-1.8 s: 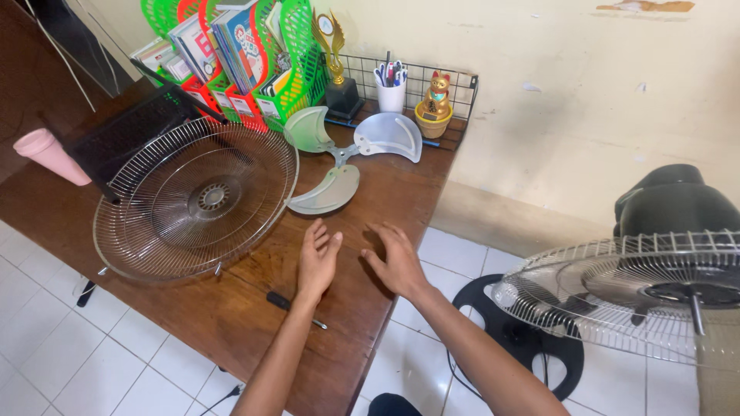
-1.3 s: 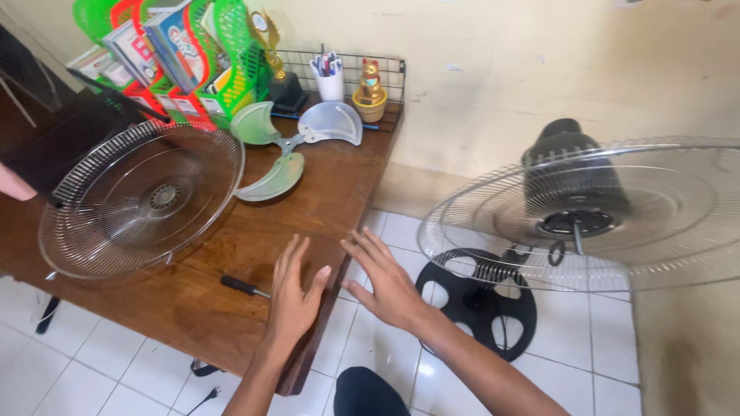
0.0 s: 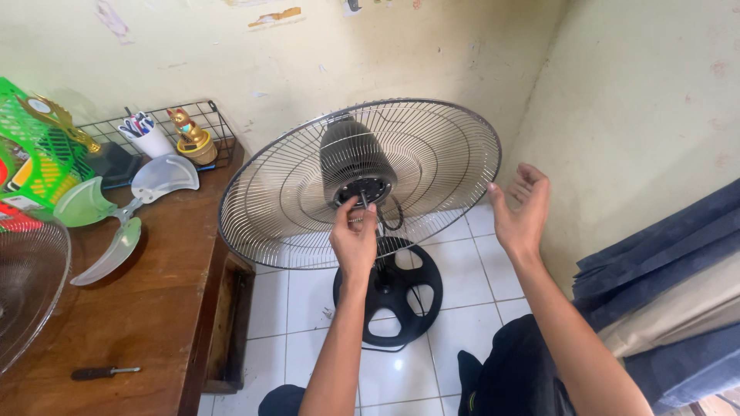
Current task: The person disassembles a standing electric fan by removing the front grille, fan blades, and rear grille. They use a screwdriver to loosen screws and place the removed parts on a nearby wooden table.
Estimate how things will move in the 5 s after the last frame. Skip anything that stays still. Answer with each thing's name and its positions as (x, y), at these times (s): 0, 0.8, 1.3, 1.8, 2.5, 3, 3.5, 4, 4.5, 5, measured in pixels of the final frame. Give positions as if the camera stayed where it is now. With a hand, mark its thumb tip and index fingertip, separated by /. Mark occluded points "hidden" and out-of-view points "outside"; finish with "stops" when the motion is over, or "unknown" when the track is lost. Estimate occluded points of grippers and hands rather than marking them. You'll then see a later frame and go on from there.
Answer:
rear wire grille with fan motor head: (361, 183) (361, 183) (367, 181) (373, 177) (371, 179) (378, 191) stops
left hand: (372, 209)/(357, 200) (285, 238)/(270, 244) (258, 238)/(273, 228) (262, 233)/(277, 223) (258, 239)/(256, 229) (329, 275)/(295, 244) (343, 304)/(312, 267) (262, 334)/(224, 308) (148, 387)/(103, 383) (114, 386)/(86, 377)
right hand: (492, 185)/(525, 166) (484, 203)/(492, 196) (484, 200)/(478, 195) (489, 200)/(485, 196) (482, 201)/(508, 176) (420, 273)/(434, 226) (390, 300)/(401, 248) (301, 318)/(294, 276) (177, 371)/(163, 343) (127, 386)/(122, 372)

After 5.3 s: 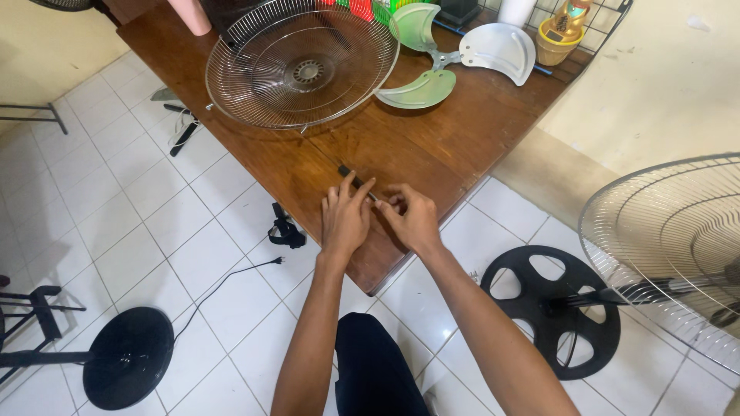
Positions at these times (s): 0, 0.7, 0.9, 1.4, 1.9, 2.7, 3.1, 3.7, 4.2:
black-handled screwdriver: (358, 184) (382, 200) (415, 209) (548, 293) (677, 390) outside outside outside outside
left hand: (368, 201)/(371, 181) (380, 205)/(379, 192) (413, 214)/(411, 200) (558, 305)/(564, 291) (690, 407)/(693, 401) outside outside outside outside
right hand: (381, 205)/(391, 191) (398, 199)/(400, 194) (427, 207)/(428, 195) (549, 327)/(565, 296) outside/(679, 402) outside outside outside outside

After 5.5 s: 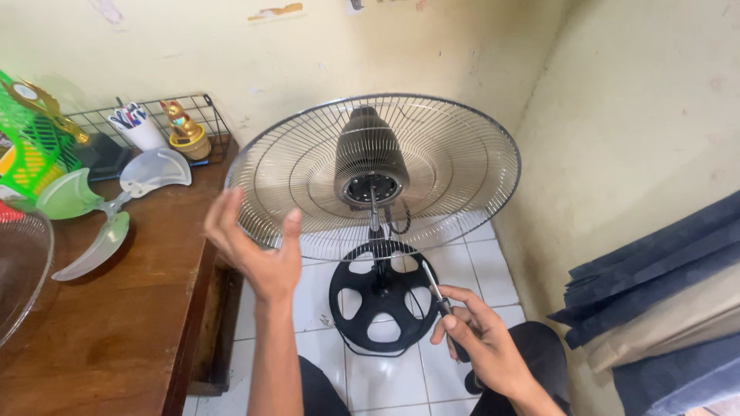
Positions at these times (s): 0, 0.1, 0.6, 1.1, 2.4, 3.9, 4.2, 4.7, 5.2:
black-handled screwdriver: (445, 309) (444, 300) (405, 270) (381, 228) (368, 220) (366, 218) stops
left hand: (298, 214)/(238, 194) (269, 197)/(187, 181) (270, 224)/(250, 208) (268, 233)/(278, 227) (265, 229)/(276, 227) (350, 217)/(359, 219) (362, 207)/(366, 209) (356, 205)/(363, 205) (353, 205)/(362, 203)
right hand: (446, 320)/(436, 290) (445, 312)/(435, 282) (408, 285)/(399, 254) (377, 236)/(373, 214) (366, 234)/(365, 209) (369, 227)/(376, 218) (366, 230)/(373, 219) (370, 231)/(370, 218) (370, 234)/(370, 220)

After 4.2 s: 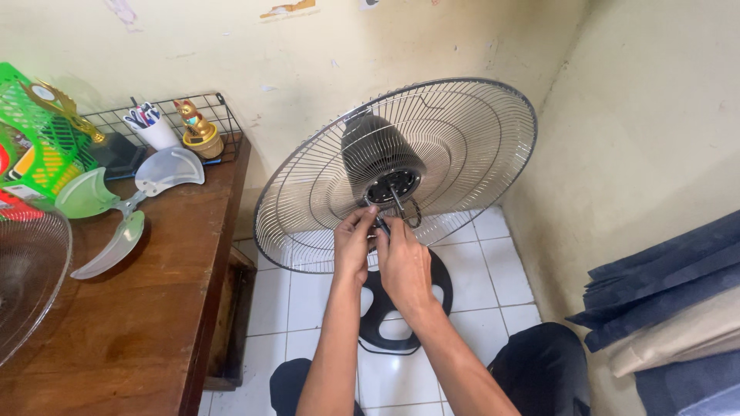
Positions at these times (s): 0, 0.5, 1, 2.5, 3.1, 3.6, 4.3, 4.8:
right hand: (380, 232)/(386, 221) (383, 234)/(383, 221) (384, 237)/(383, 223) (390, 246)/(376, 245) (388, 243)/(377, 249) (384, 245)/(382, 247) (385, 245)/(379, 241) (387, 250)/(369, 248)

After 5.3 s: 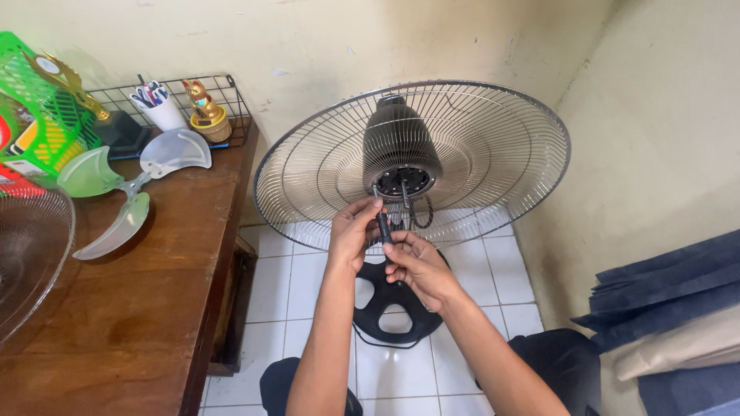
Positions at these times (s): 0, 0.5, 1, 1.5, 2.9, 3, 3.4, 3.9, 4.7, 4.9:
black-handled screwdriver: (383, 222) (381, 227) (380, 226) (378, 225) (380, 225) (378, 224) (378, 228) (395, 294) (421, 327) (417, 324)
small silver screw: hidden hidden hidden hidden (369, 183) (368, 185) (367, 188) (383, 254) (417, 301) (412, 297)
left hand: (378, 203)/(379, 199) (374, 201)/(379, 197) (371, 200)/(378, 197) (373, 201)/(376, 200) (365, 191)/(371, 192) (364, 192)/(370, 193) (363, 194)/(369, 196) (378, 258)/(386, 257) (425, 335)/(425, 314) (425, 337)/(424, 318)
right hand: (388, 247)/(386, 241) (392, 245)/(381, 241) (394, 244)/(377, 245) (389, 243)/(381, 241) (390, 244)/(381, 243) (390, 244)/(382, 242) (389, 248)/(380, 246) (407, 327)/(399, 314) (430, 353)/(422, 337) (429, 355)/(421, 338)

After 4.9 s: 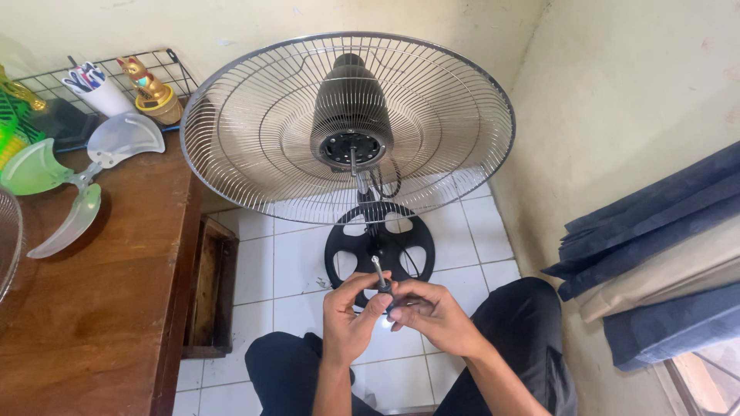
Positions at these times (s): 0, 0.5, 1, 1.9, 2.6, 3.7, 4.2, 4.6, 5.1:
black-handled screwdriver: (383, 285) (378, 283) (386, 298) (364, 299) (295, 311) (180, 260) (175, 257) stops
small silver screw: (375, 259) (404, 269) (379, 275) (405, 284) (350, 287) (186, 218) (186, 200) stops
left hand: (389, 297)/(389, 279) (387, 297)/(385, 276) (391, 304)/(387, 284) (373, 308)/(360, 291) (304, 317)/(296, 302) (179, 255)/(177, 259) (172, 251)/(173, 254) stops
right hand: (396, 313)/(388, 299) (403, 278)/(397, 259) (385, 289)/(380, 267) (410, 289)/(403, 280) (354, 294)/(353, 285) (185, 218)/(187, 215) (188, 198)/(188, 194) (192, 196)/(189, 189) (185, 195)/(186, 193)

